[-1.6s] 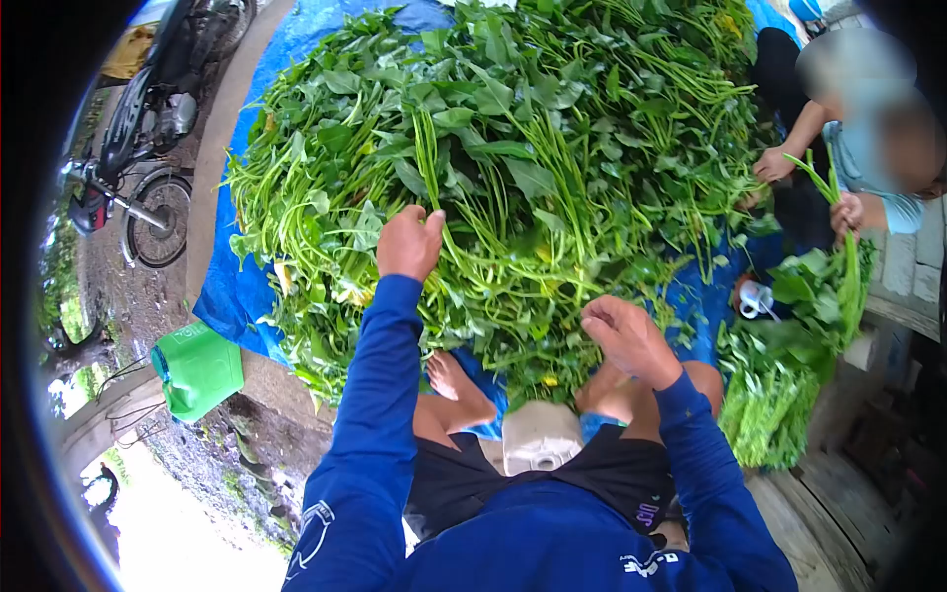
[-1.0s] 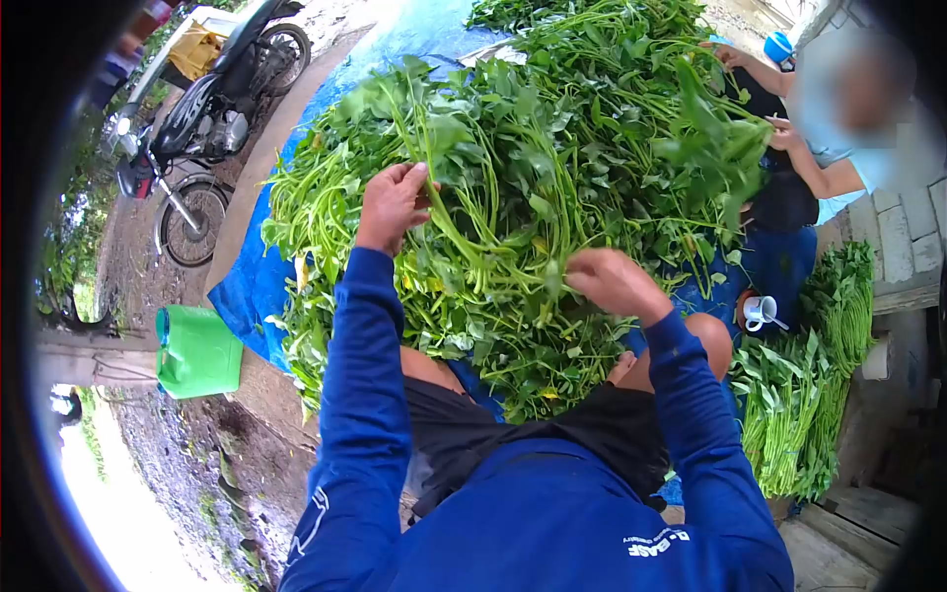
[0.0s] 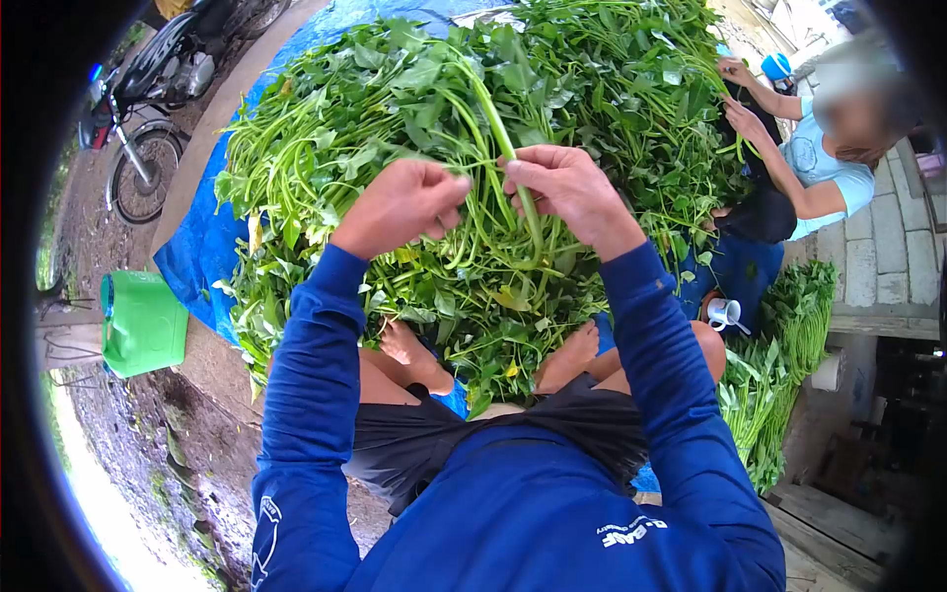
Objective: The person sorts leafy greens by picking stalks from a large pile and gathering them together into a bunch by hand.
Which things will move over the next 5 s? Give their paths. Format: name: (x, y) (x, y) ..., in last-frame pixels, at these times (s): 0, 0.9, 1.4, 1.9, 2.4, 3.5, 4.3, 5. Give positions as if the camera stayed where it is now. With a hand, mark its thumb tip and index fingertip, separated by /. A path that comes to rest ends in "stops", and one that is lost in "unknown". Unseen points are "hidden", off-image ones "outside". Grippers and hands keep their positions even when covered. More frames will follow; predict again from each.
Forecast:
bunch of leafy green stalks: (499, 136) (412, 169) (380, 142) (382, 155) (385, 143) (242, 147) (256, 155) (455, 114)
leafy green stalk: hidden hidden hidden hidden (432, 187) (459, 148) (540, 81) (481, 111)
left hand: (474, 180)/(457, 213) (418, 155)/(413, 173) (376, 110)/(384, 125) (381, 129)/(390, 145) (391, 117)/(396, 135) (227, 127)/(251, 128) (248, 140)/(271, 137) (459, 181)/(467, 186)
right hand: (510, 165)/(501, 169) (488, 266)/(491, 242) (461, 346)/(473, 348) (444, 274)/(453, 268) (496, 314)/(487, 291) (473, 159)/(476, 149) (541, 102)/(528, 87) (485, 183)/(486, 155)

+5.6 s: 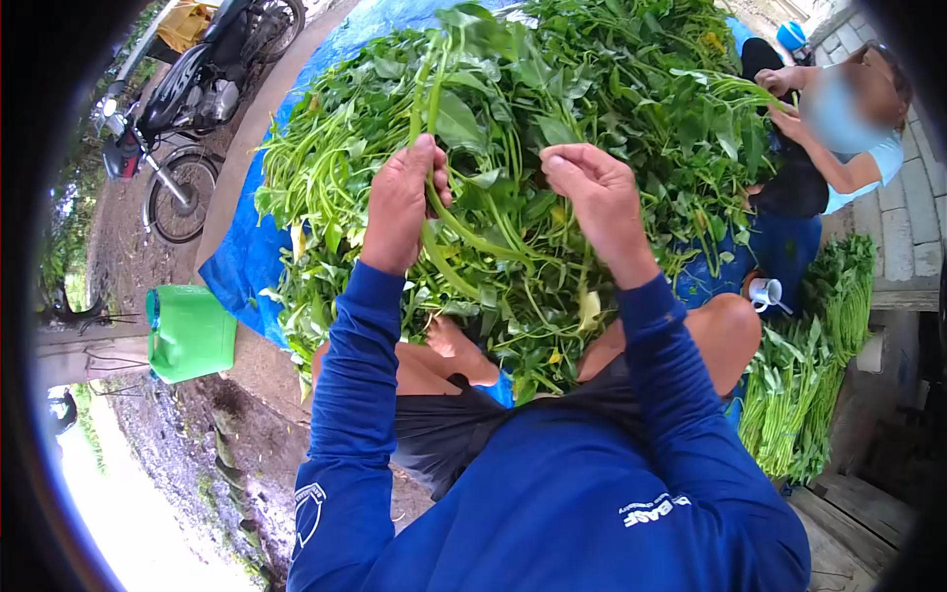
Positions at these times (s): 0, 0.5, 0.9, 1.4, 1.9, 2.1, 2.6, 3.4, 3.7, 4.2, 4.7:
bunch of leafy green stalks: (425, 141) (389, 142) (372, 146) (344, 127) (360, 126) (367, 130) (425, 120) (411, 146) (405, 142) (352, 144) (359, 145)
leafy green stalk: hidden hidden hidden (587, 179) (599, 142) (590, 148) (546, 113) hidden hidden hidden hidden
left hand: (426, 140)/(440, 161) (385, 128)/(402, 148) (382, 137)/(393, 159) (345, 125)/(349, 149) (368, 123)/(368, 150) (381, 128)/(381, 150) (447, 144)/(454, 160) (428, 133)/(443, 154) (419, 133)/(433, 152) (366, 129)/(377, 150) (363, 137)/(376, 159)
right hand: (551, 164)/(540, 158) (500, 272)/(484, 253) (472, 297)/(473, 300) (590, 210)/(599, 208) (598, 167)/(599, 161) (601, 164)/(592, 156) (553, 185)/(547, 167) (525, 274)/(515, 260) (519, 271)/(514, 281) (498, 354)/(492, 333) (464, 316)/(472, 307)

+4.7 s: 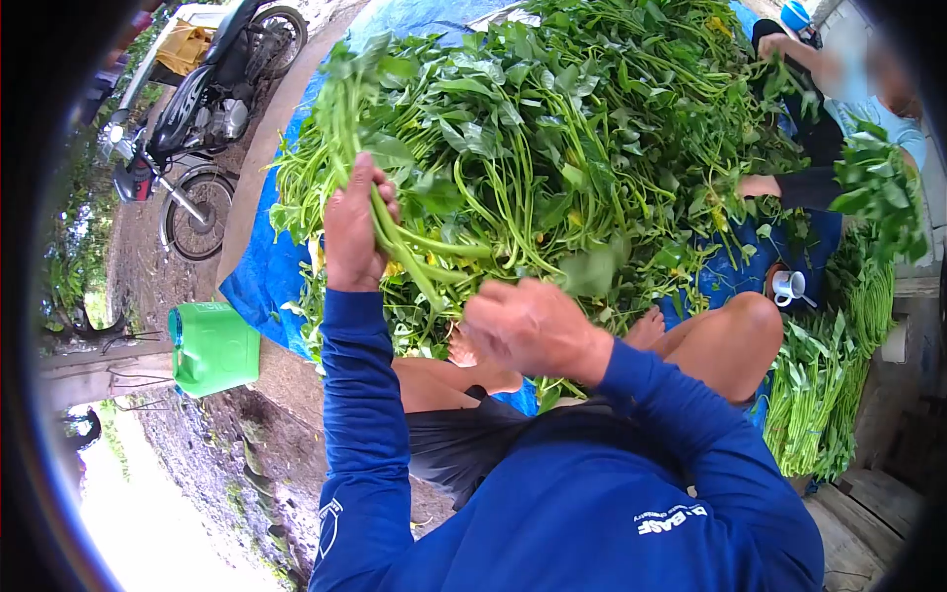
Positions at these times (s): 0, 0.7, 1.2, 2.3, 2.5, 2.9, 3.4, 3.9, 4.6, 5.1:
bunch of leafy green stalks: (360, 166) (362, 156) (307, 173) (388, 148) (469, 141) (390, 161) (416, 156) (401, 150) (388, 156) (375, 169)
leafy green stalk: hidden hidden hidden (585, 132) (512, 127) hidden hidden hidden hidden hidden
left hand: (362, 158)/(378, 179) (344, 155)/(358, 181) (288, 172)/(310, 189) (421, 173)/(427, 192) (503, 186)/(506, 175) (408, 177)/(427, 185) (413, 178)/(444, 195) (384, 162)/(415, 178) (406, 151)/(414, 165) (395, 167)/(401, 176)
right hand: (476, 333)/(484, 324) (553, 171)/(556, 185) (526, 307)/(532, 299) (590, 146)/(587, 131) (520, 154)/(512, 136) (523, 244)/(521, 244) (492, 237)/(478, 204) (464, 298)/(467, 273) (497, 258)/(494, 235) (560, 251)/(543, 236)

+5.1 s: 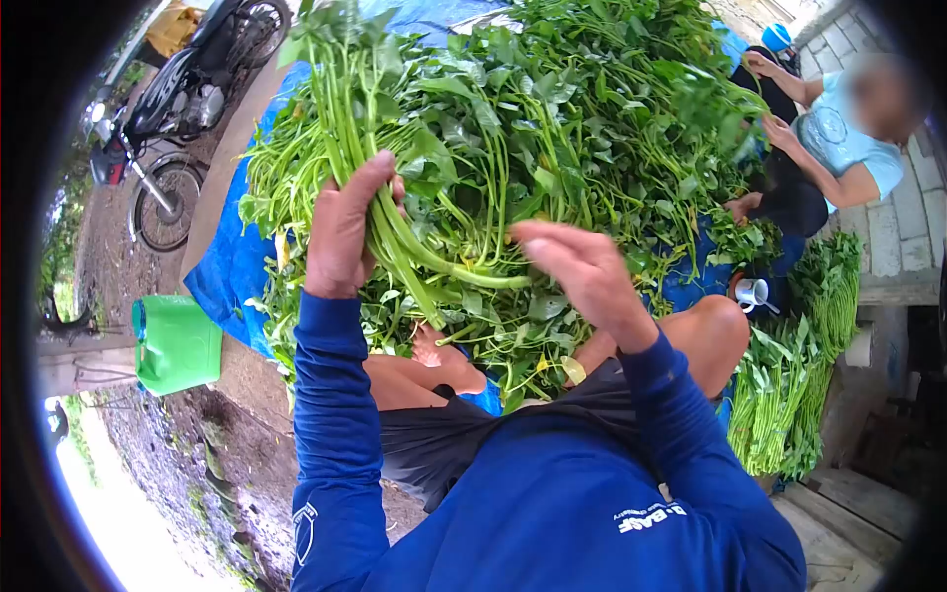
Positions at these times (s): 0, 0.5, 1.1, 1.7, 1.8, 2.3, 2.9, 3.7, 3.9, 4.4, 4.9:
bunch of leafy green stalks: (360, 155) (383, 152) (356, 143) (362, 152) (360, 152) (413, 122) (387, 152) (359, 137) (345, 125) (369, 146) (322, 150)
leafy green stalk: hidden hidden (556, 155) (563, 140) (556, 134) (531, 105) hidden hidden hidden hidden hidden
left hand: (380, 155)/(385, 165) (411, 169)/(415, 180) (371, 144)/(375, 156) (386, 159)/(392, 168) (393, 162)/(391, 169) (451, 186)/(456, 186) (423, 168)/(431, 180) (391, 195)/(406, 198) (367, 187)/(384, 191) (369, 181)/(396, 195) (327, 155)/(343, 166)
right hand: (538, 247)/(520, 232) (486, 286)/(484, 292) (562, 204)/(568, 200) (584, 178)/(574, 169) (575, 199)/(573, 182) (540, 224)/(547, 195) (488, 305)/(499, 304) (519, 262)/(518, 277) (507, 304)/(519, 318) (454, 300)/(445, 287) (591, 195)/(592, 193)

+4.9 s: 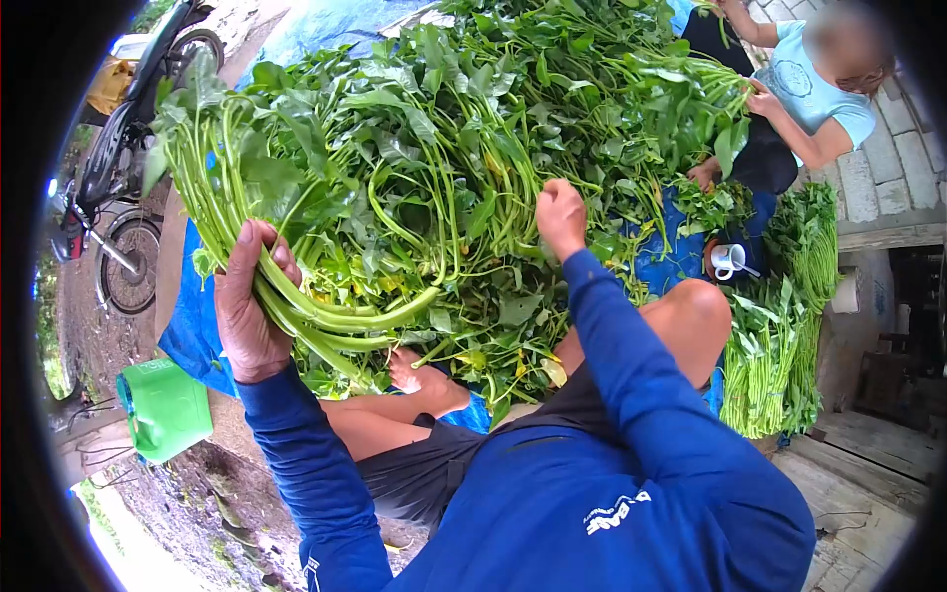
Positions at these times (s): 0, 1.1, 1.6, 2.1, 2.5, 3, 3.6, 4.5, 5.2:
bunch of leafy green stalks: (237, 222) (214, 232) (221, 232) (228, 220) (248, 222) (267, 204) (317, 173) (480, 204) (338, 249)
leafy green stalk: hidden hidden (482, 166) (504, 123) (491, 120) (474, 111) (394, 140) hidden hidden
left hand: (242, 228)/(262, 232) (225, 224)/(246, 232) (233, 228)/(252, 234) (245, 220)/(265, 227) (278, 227)/(293, 233) (323, 232)/(327, 225) (394, 249)/(394, 231) (391, 270)/(373, 214) (378, 259)/(382, 267)
right hand: (544, 191)/(545, 188) (486, 180)/(506, 158) (482, 189)/(494, 177) (497, 119)/(492, 116) (504, 120)/(492, 120) (480, 157)/(482, 151) (425, 266)/(425, 224) (463, 198)/(471, 189) (464, 344)/(466, 339)

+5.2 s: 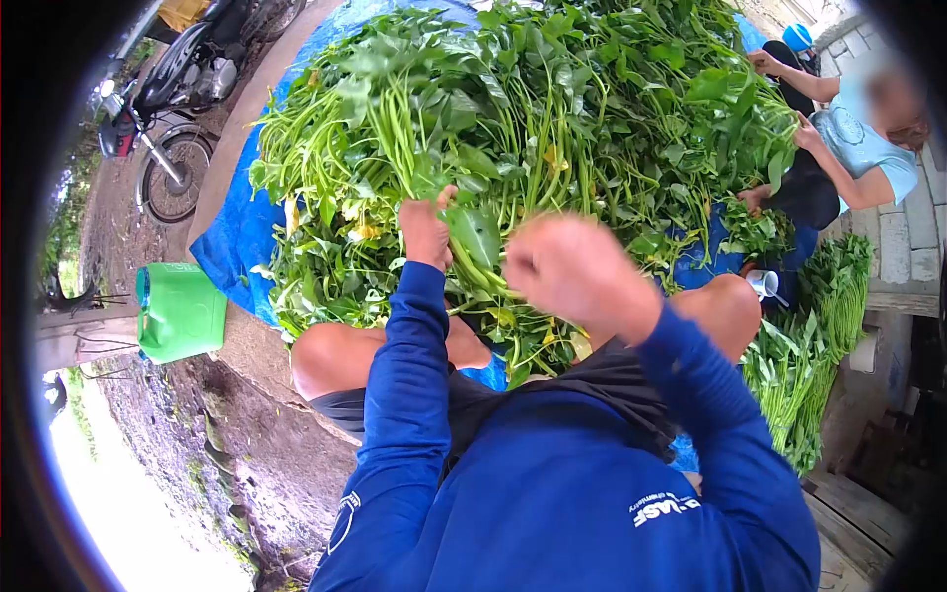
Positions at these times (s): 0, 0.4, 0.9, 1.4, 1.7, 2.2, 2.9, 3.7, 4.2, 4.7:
bunch of leafy green stalks: (411, 170) (423, 181) (420, 171) (400, 159) (402, 167) (342, 164) (394, 168) (400, 164) (403, 166) (411, 168)
left hand: (447, 188)/(449, 197) (460, 197)/(460, 204) (458, 192)/(458, 195) (434, 185)/(435, 192) (438, 192)/(439, 200) (376, 167)/(376, 188) (436, 184)/(430, 195) (441, 186)/(434, 200) (443, 187)/(437, 197) (449, 192)/(444, 199)
right hand: (523, 265)/(525, 262) (526, 327)/(533, 319) (546, 336)/(546, 325) (497, 254)/(505, 236) (478, 217)/(472, 211) (522, 338)/(519, 324) (548, 124)/(549, 120) (528, 145)/(534, 146) (578, 136)/(579, 105) (578, 120)/(578, 104)

